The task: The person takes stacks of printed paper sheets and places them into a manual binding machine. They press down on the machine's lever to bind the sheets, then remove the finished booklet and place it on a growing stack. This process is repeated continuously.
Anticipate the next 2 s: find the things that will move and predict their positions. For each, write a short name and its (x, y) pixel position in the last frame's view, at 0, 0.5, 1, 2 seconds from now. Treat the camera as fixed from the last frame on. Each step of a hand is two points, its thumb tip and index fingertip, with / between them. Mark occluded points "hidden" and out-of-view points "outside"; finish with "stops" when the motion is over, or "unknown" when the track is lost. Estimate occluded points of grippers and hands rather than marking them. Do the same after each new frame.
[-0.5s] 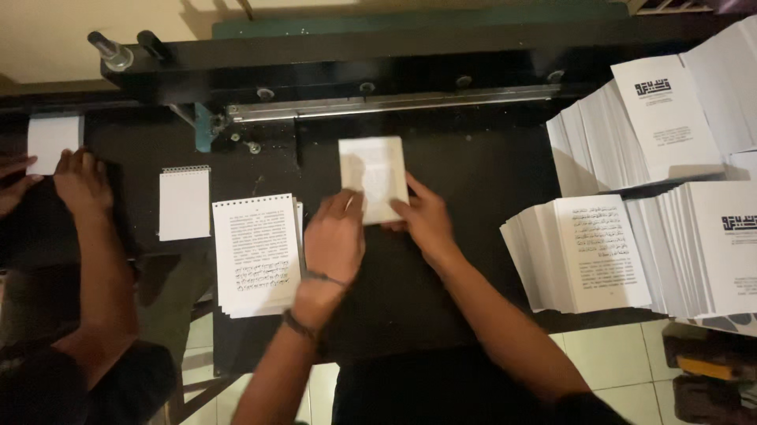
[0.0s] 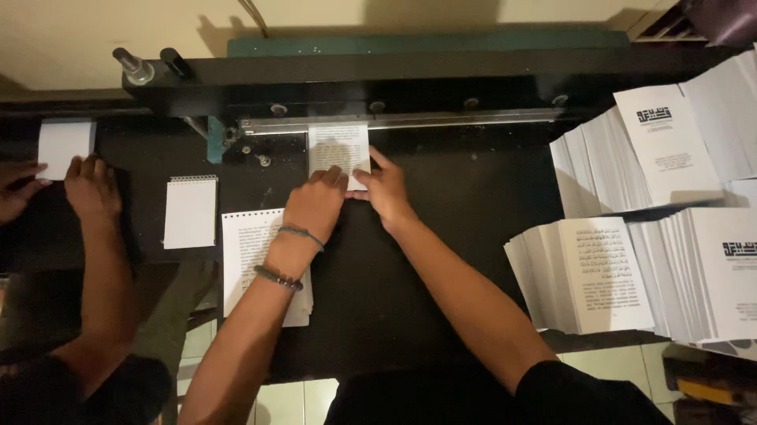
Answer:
small stack of printed sheets: (338, 157) (338, 158) (337, 157) (283, 258)
left hand: (335, 198)/(342, 179) (333, 196)/(340, 179) (334, 200)/(340, 180) (276, 263)/(276, 249)
right hand: (353, 170)/(368, 146) (355, 185)/(370, 150) (354, 185)/(369, 151) (559, 268)/(563, 251)

